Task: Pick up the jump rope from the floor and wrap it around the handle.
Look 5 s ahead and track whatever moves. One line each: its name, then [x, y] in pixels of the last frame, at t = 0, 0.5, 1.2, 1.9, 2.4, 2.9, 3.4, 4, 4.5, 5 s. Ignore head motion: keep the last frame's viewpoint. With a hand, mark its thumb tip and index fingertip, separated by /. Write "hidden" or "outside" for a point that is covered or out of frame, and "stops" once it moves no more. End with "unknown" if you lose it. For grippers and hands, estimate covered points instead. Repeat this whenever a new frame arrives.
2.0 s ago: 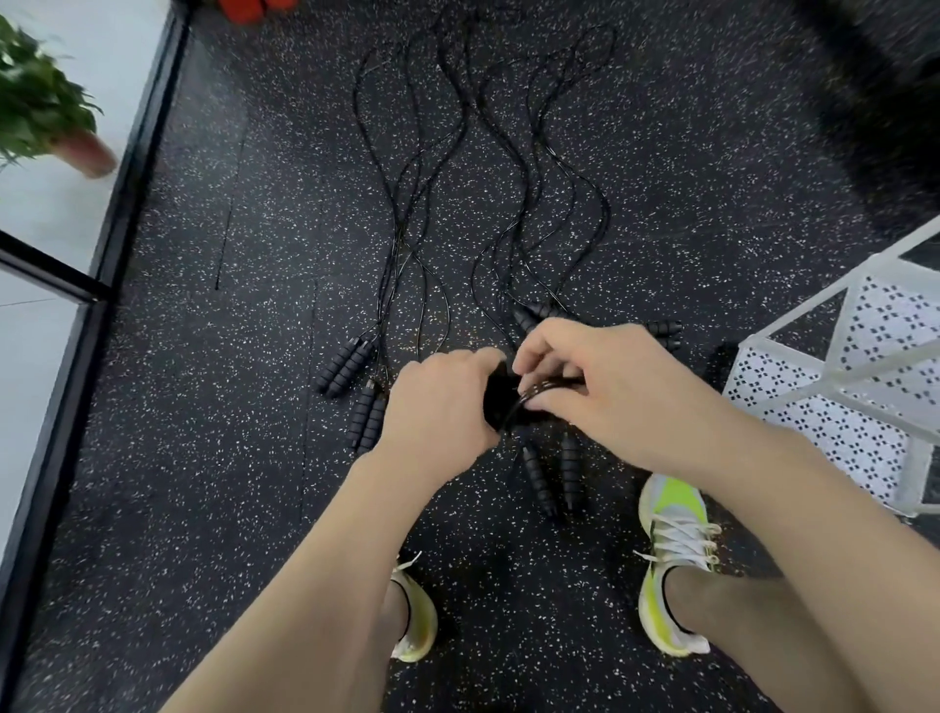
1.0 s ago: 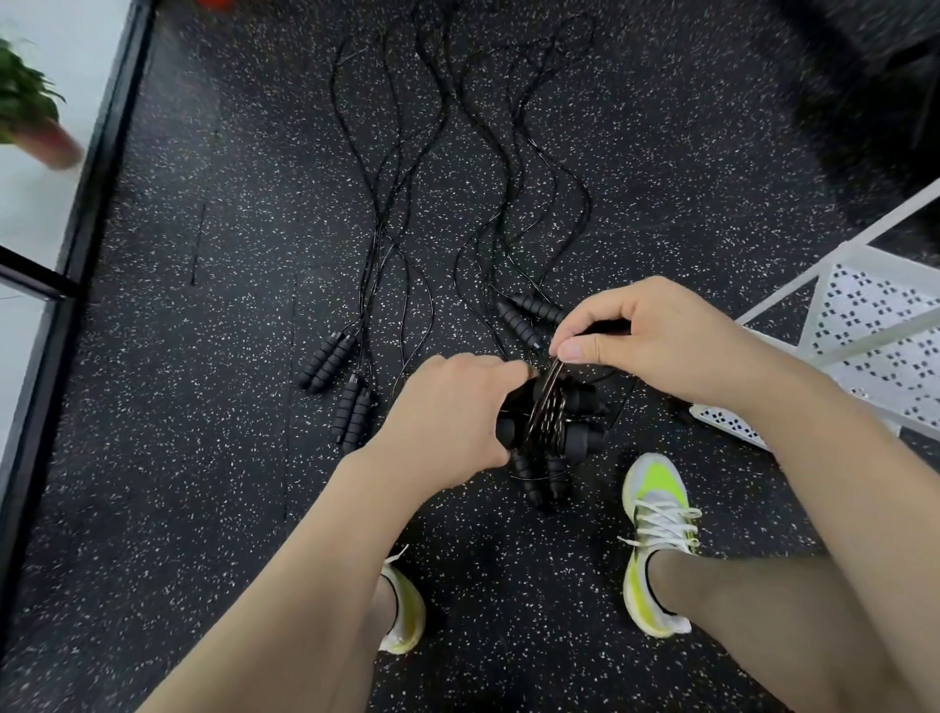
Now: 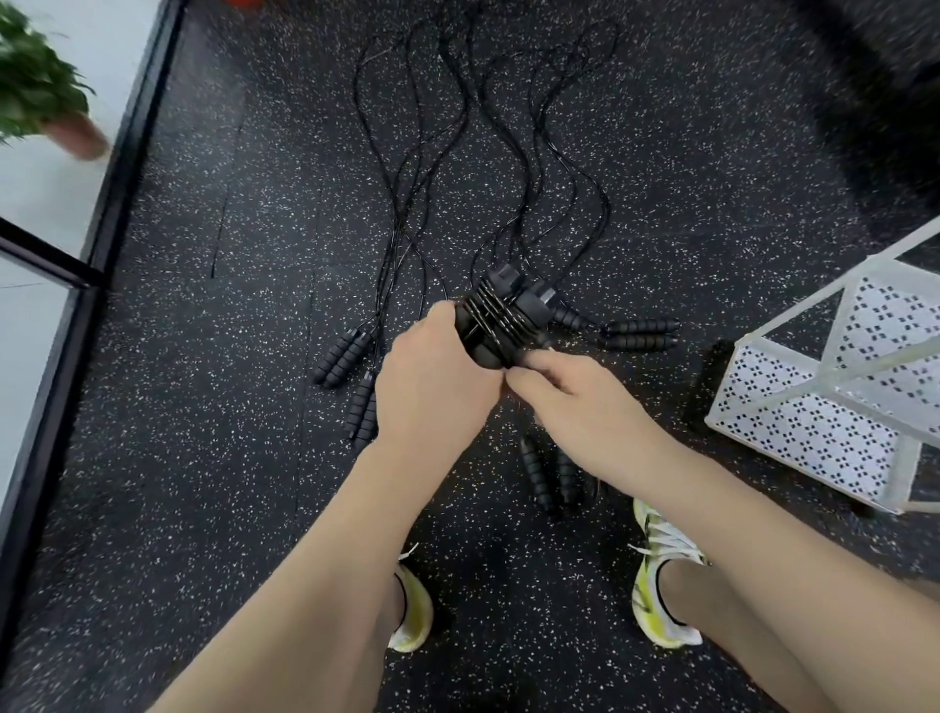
black jump rope with foam handles: [496, 323] [526, 316] [524, 344] [585, 405] [589, 344] [516, 300] [508, 315] [571, 387] [582, 393] [581, 310]
left hand: [494, 348]/[475, 328] [513, 384]/[496, 330] [494, 401]/[503, 337] [521, 427]/[568, 348] [554, 401]/[551, 311] [519, 359]/[477, 307] [483, 369]/[467, 316] [523, 412]/[548, 348] [530, 426]/[565, 351] [563, 392]/[541, 296]
right hand: [508, 368]/[508, 398] [525, 338]/[564, 394] [535, 382]/[519, 366] [590, 356]/[582, 347] [592, 321]/[567, 324] [527, 352]/[523, 386] [533, 376]/[511, 350] [565, 358]/[567, 342] [592, 334]/[579, 326] [576, 340]/[582, 360]

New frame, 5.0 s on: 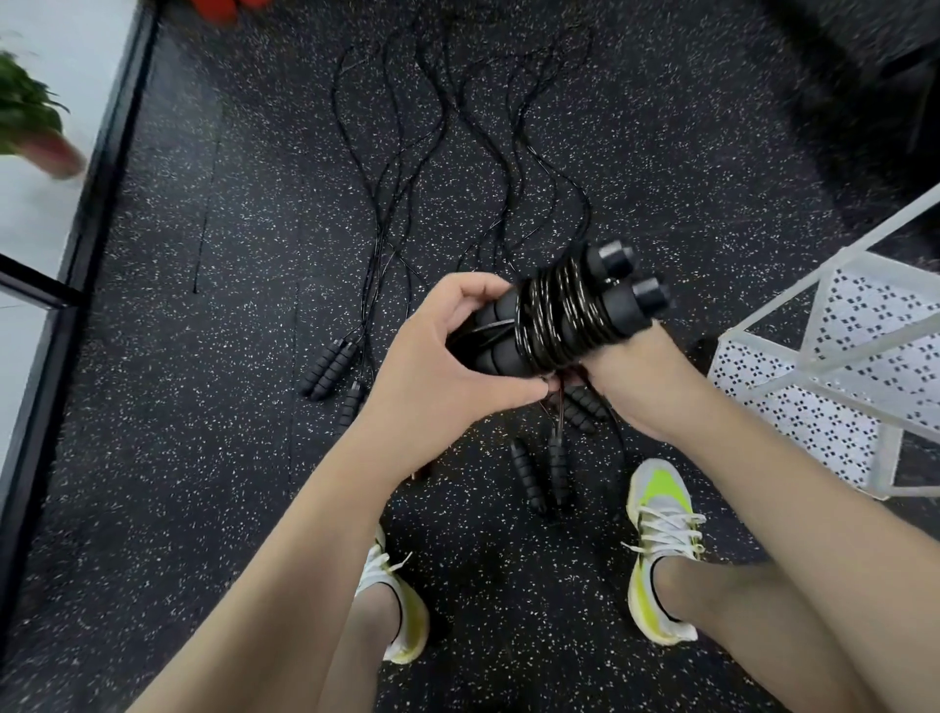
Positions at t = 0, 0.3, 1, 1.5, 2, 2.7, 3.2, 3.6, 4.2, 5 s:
black jump rope with foam handles: [555, 315] [527, 298] [534, 297] [498, 303] [511, 352] [575, 417] [580, 290] [541, 287] [509, 289] [526, 307]
left hand: [540, 398]/[515, 302] [533, 373]/[487, 295] [527, 375]/[508, 306] [495, 365]/[460, 295] [492, 406]/[508, 342] [500, 461]/[541, 369] [536, 381]/[536, 301] [523, 361]/[492, 285] [520, 353]/[474, 278] [561, 394]/[503, 307]
right hand: [553, 344]/[558, 365] [532, 353]/[526, 370] [515, 327]/[520, 359] [517, 368]/[518, 345] [530, 379]/[517, 366] [561, 360]/[553, 355] [567, 330]/[556, 349] [548, 348]/[521, 350] [560, 333]/[528, 334] [551, 350]/[547, 340]

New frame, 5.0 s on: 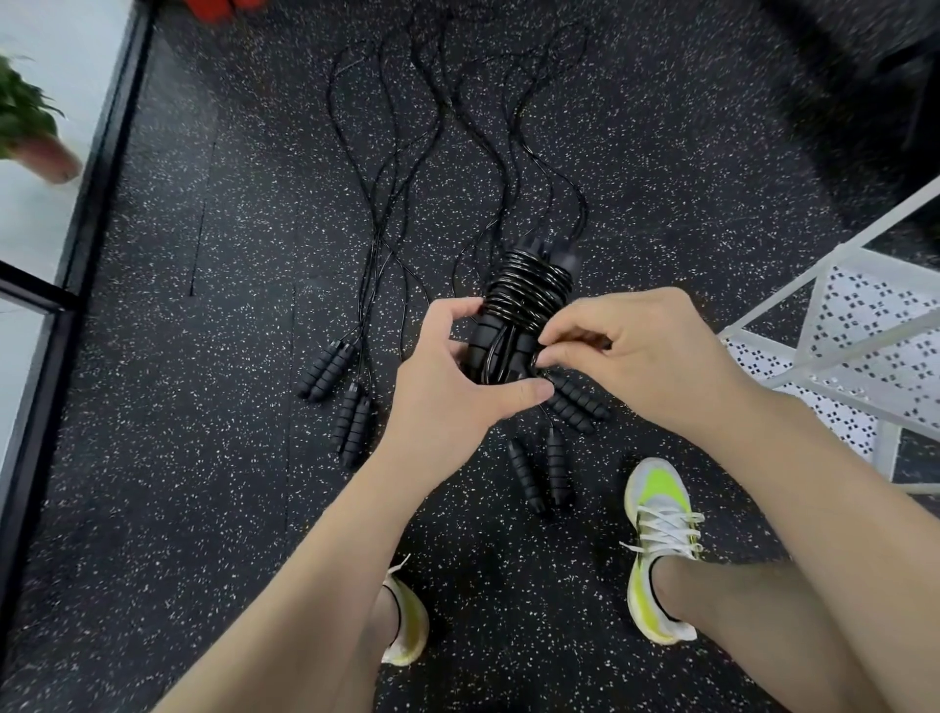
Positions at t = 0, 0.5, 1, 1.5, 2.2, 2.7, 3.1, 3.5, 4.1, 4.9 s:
black jump rope with foam handles: [519, 309] [515, 313] [513, 285] [491, 290] [481, 279] [492, 277] [498, 264] [561, 303] [549, 303] [493, 281]
left hand: [554, 395]/[495, 308] [548, 389]/[489, 306] [545, 368]/[504, 312] [538, 375]/[476, 320] [513, 365]/[492, 302] [508, 350]/[544, 322] [521, 335]/[572, 319] [559, 406]/[603, 359] [518, 288]/[601, 318] [460, 279]/[541, 309]
right hand: [544, 352]/[539, 342] [533, 358]/[527, 327] [540, 327]/[528, 291] [529, 333]/[519, 314] [523, 329]/[516, 280] [561, 268]/[495, 293] [571, 319]/[487, 273] [522, 345]/[517, 332] [497, 305]/[512, 304] [477, 344]/[478, 262]

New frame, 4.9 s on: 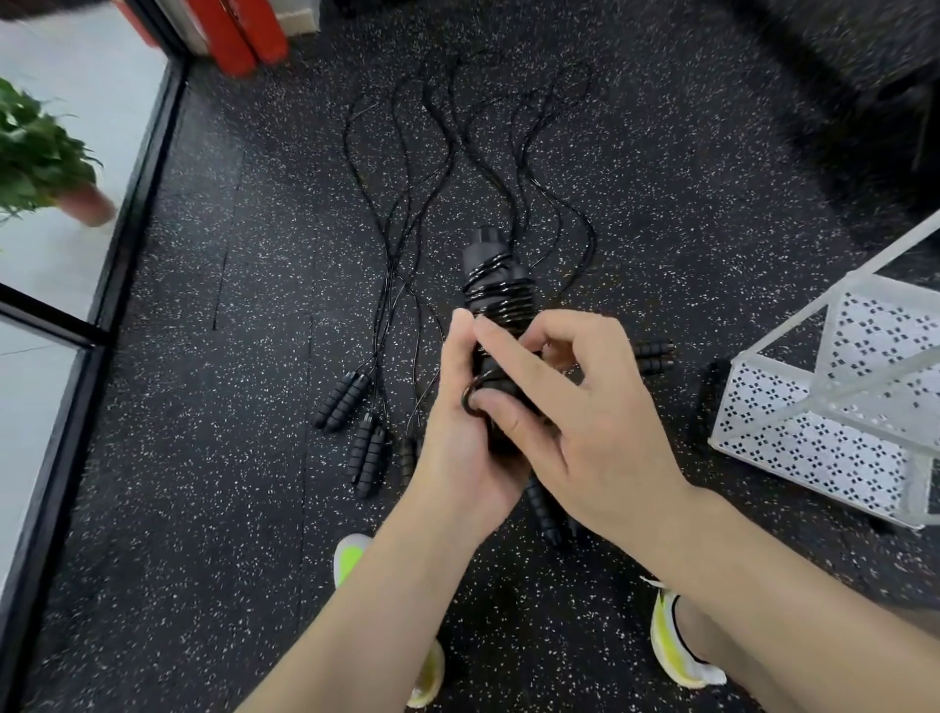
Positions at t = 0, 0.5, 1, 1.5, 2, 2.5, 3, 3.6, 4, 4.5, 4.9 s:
black jump rope with foam handles: [501, 326] [485, 321] [502, 335] [481, 328] [493, 333] [492, 337] [493, 338] [500, 336] [502, 339] [512, 335] [512, 340]
left hand: [470, 323]/[548, 351] [463, 314]/[527, 348] [477, 312]/[548, 339] [456, 308]/[532, 323] [467, 311]/[542, 329] [470, 312]/[537, 336] [475, 313]/[531, 341] [472, 316]/[549, 339] [476, 313]/[553, 346] [474, 313]/[545, 323] [484, 322]/[553, 329]
right hand: [486, 388]/[486, 310] [474, 402]/[458, 340] [541, 339]/[531, 334] [535, 354]/[518, 286] [526, 356]/[526, 285] [539, 339]/[526, 315] [544, 352]/[534, 342] [526, 372]/[526, 360] [525, 373]/[526, 356] [528, 372]/[535, 358] [530, 369]/[535, 358]

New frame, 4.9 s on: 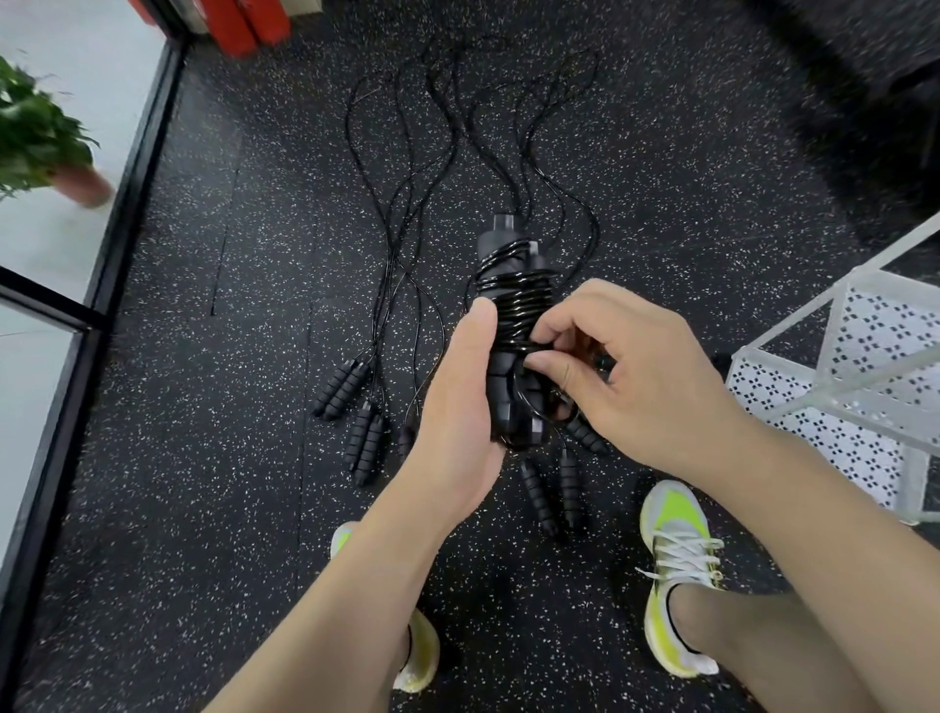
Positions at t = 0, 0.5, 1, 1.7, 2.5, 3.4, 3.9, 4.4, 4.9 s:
black jump rope with foam handles: [517, 326] [539, 335] [536, 334] [517, 336] [526, 347] [502, 333] [513, 331] [513, 342] [510, 350]
left hand: [489, 307]/[559, 316] [507, 300]/[572, 328] [546, 370]/[568, 351] [534, 374]/[533, 329] [541, 399]/[522, 333] [532, 387]/[496, 321] [564, 418]/[508, 317] [516, 422]/[524, 348] [523, 422]/[513, 350]
right hand: [534, 356]/[540, 345] [547, 365]/[567, 355] [556, 357]/[576, 355] [542, 358]/[565, 390] [550, 388]/[548, 395] [513, 377]/[529, 368] [532, 378]/[548, 367] [520, 369]/[540, 369] [530, 380]/[528, 384]

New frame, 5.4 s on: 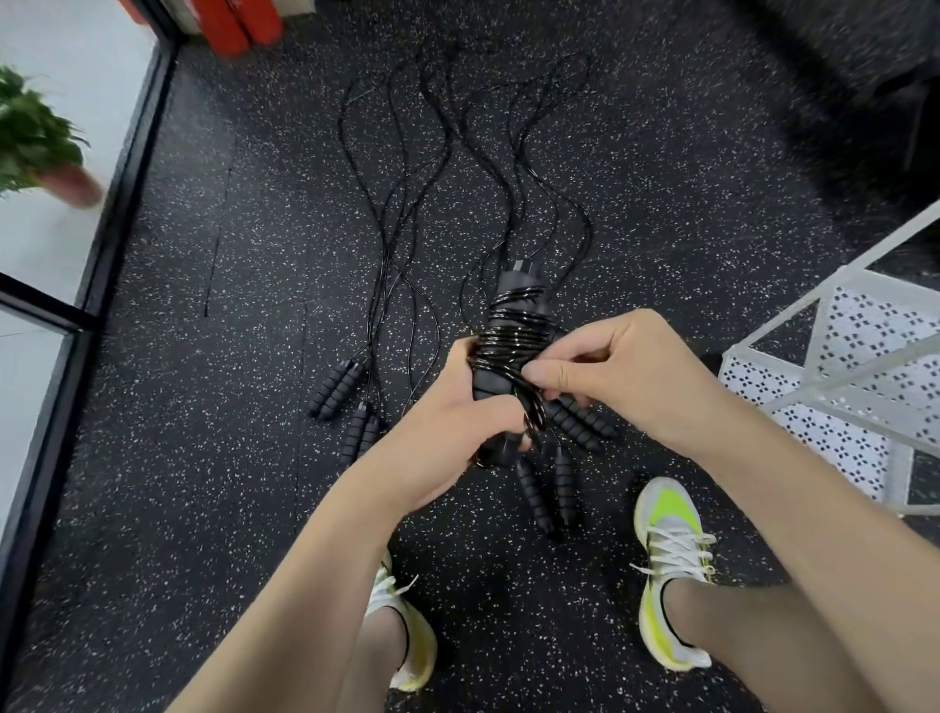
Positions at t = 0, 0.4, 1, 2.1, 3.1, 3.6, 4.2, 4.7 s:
left hand: [524, 423]/[517, 351] [509, 414]/[515, 354] [526, 410]/[527, 353] [527, 419]/[530, 389] [515, 412]/[524, 358] [511, 400]/[506, 355] [523, 413]/[511, 376] [518, 414]/[508, 365]
right hand: [525, 370]/[528, 376] [521, 365]/[518, 377] [534, 366]/[538, 360] [527, 382]/[524, 369] [531, 359]/[565, 346] [528, 348]/[567, 352] [535, 373]/[531, 380] [534, 376]/[567, 373]

